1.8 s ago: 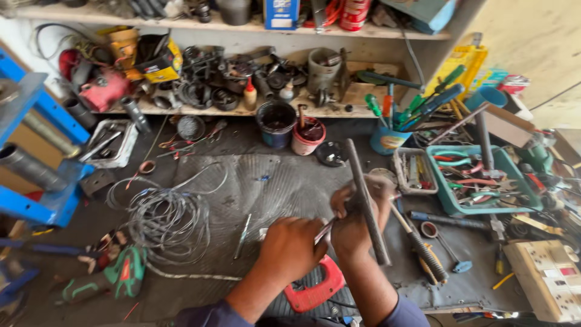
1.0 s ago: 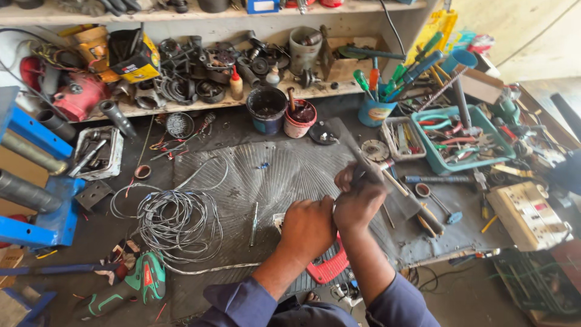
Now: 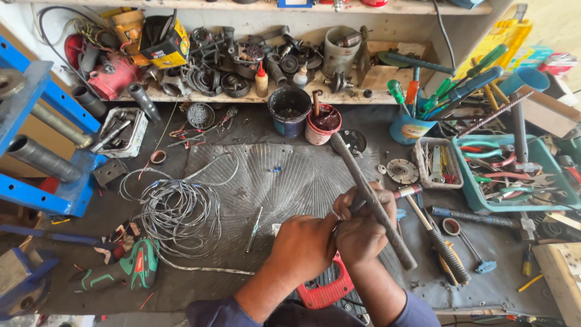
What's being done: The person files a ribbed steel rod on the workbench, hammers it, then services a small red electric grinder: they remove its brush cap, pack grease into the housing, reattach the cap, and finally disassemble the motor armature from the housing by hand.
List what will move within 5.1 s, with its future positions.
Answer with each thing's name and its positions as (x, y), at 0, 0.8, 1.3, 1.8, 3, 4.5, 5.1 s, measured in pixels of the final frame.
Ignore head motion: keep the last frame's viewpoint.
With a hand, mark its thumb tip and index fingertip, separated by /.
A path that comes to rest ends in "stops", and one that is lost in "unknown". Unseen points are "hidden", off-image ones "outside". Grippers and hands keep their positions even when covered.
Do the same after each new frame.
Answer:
T-handle wrench with ribbed steel crossbar: (370, 200) (360, 201) (358, 205) (356, 206) (355, 210) (360, 219) (356, 214)
left hand: (333, 237)/(332, 224) (331, 238)/(331, 225) (330, 239)/(328, 230) (329, 241)/(324, 234) (332, 238)/(324, 238) (333, 243)/(327, 241) (333, 243)/(332, 226)
right hand: (376, 221)/(360, 202) (369, 186)/(345, 198) (370, 203)/(356, 206) (368, 208)/(344, 203) (374, 188)/(337, 207) (375, 188)/(346, 221) (370, 182)/(348, 214)

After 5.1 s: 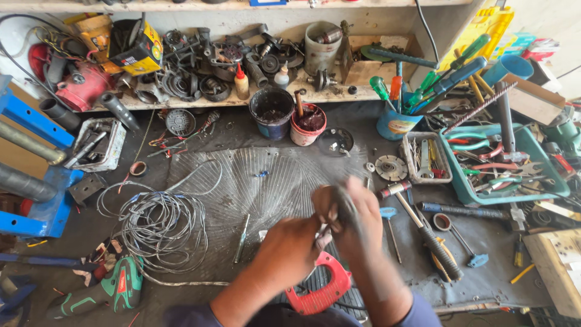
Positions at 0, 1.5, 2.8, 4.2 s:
T-handle wrench with ribbed steel crossbar: (345, 213) (308, 201) (324, 185) (313, 199)
left hand: (323, 243)/(322, 226) (298, 229)/(303, 225) (322, 227)/(317, 217) (316, 231)/(314, 213)
right hand: (356, 179)/(335, 213) (316, 208)/(313, 185) (315, 202)/(337, 205) (324, 207)/(314, 198)

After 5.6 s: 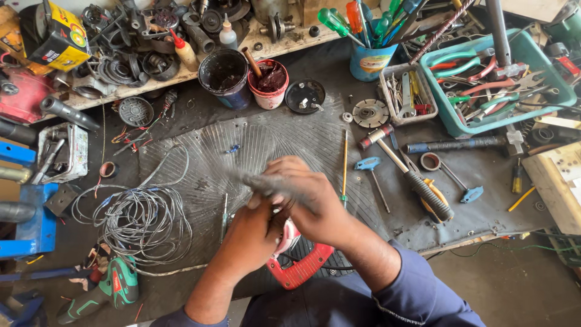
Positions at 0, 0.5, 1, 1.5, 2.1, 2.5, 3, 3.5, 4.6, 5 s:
T-handle wrench with ribbed steel crossbar: (272, 186) (275, 192) (264, 188) (251, 189) (174, 166) (121, 179) (146, 190) (202, 202) stops
red electric grinder: (298, 254) (298, 254) (298, 254) (298, 254) (284, 245) (285, 245) (285, 247) (284, 247) (283, 241) (283, 241)
small metal screw: hidden hidden hidden hidden hidden hidden hidden hidden (299, 222) (305, 233)
left hand: (284, 215)/(281, 205) (280, 214)/(277, 214) (281, 214)/(277, 200) (280, 209)/(280, 201) (220, 184)/(218, 178) (154, 186)/(164, 183) (156, 206)/(164, 204) (184, 218)/(179, 209) (289, 237)/(288, 227) (293, 239)/(296, 233)
right hand: (270, 199)/(263, 185) (264, 215)/(261, 186) (265, 203)/(266, 187) (292, 195)/(285, 184) (300, 230)/(290, 215) (302, 221)/(300, 214) (302, 227)/(298, 217) (298, 226)/(295, 220) (300, 234)/(297, 233) (305, 244)/(301, 234)

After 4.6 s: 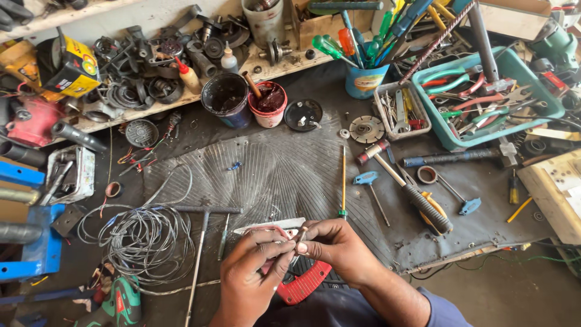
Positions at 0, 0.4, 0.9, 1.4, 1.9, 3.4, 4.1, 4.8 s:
T-handle wrench with ribbed steel crossbar: (205, 220) (205, 220) (205, 220) (205, 220) (205, 220) (199, 227) (234, 199) (256, 190)
red electric grinder: (296, 272) (296, 272) (296, 272) (296, 272) (296, 272) (296, 272) (282, 261) (288, 258)
small metal screw: (299, 238) (305, 249) (304, 254) (299, 253) (301, 261) hidden hidden hidden
left hand: (290, 253)/(288, 244) (293, 256)/(297, 249) (292, 257)/(296, 248) (293, 260)/(290, 254) (294, 269)/(289, 258) (208, 267)/(197, 256) (230, 233)/(234, 229) (265, 222)/(255, 203)
right hand: (300, 250)/(297, 249) (305, 260)/(301, 250) (307, 265)/(302, 250) (302, 268)/(302, 252) (307, 274)/(309, 261) (298, 135)/(311, 132) (283, 264)/(291, 223) (281, 256)/(290, 206)

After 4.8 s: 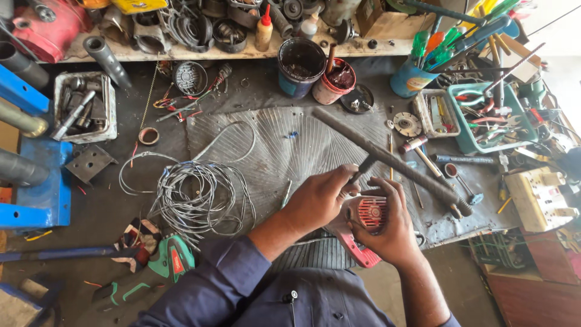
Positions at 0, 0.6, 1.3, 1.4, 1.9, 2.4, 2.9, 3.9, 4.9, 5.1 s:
T-handle wrench with ribbed steel crossbar: (374, 156) (379, 155) (372, 165) (374, 162) (384, 157) (377, 151) (382, 155) (392, 138) (382, 142) (381, 134)
red-tipped mallet with black grip: (438, 175) (438, 175) (436, 170) (433, 166) (481, 156) (466, 180) (542, 145) (543, 87) (479, 174) (503, 155)
left hand: (353, 190)/(356, 170) (360, 191)/(359, 174) (359, 192)/(354, 179) (359, 191)/(354, 177) (362, 189)/(361, 173) (361, 187)/(358, 172) (360, 188)/(358, 175) (402, 198)/(405, 134) (398, 160)/(403, 158) (397, 154)/(399, 150)
right hand: (352, 223)/(375, 178) (354, 231)/(381, 180) (427, 186)/(437, 179) (432, 187)/(437, 177) (506, 219)/(517, 173) (518, 243)/(524, 192) (519, 235)/(526, 186) (526, 220)/(537, 179) (535, 239)/(530, 191) (544, 218)/(546, 172)

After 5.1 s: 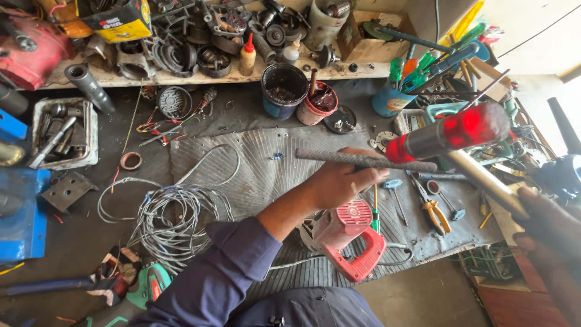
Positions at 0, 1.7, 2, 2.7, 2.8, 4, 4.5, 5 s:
T-handle wrench with ribbed steel crossbar: (365, 161) (368, 192) (370, 183) (360, 199) (360, 200) (357, 186) (365, 187) (340, 208)
red-tipped mallet with black grip: (481, 177) (460, 156) (470, 162) (439, 171) (437, 171) (485, 124) (457, 119) (414, 157)
left hand: (381, 179)/(383, 174) (388, 212)/(385, 209) (388, 204)/(393, 184) (383, 190)/(376, 167) (383, 191)/(377, 169) (378, 190)/(373, 168) (389, 205)/(380, 159) (377, 211)/(380, 190)
right hand: (522, 237)/(521, 194) (498, 185)/(501, 152) (491, 179)/(494, 149) unknown

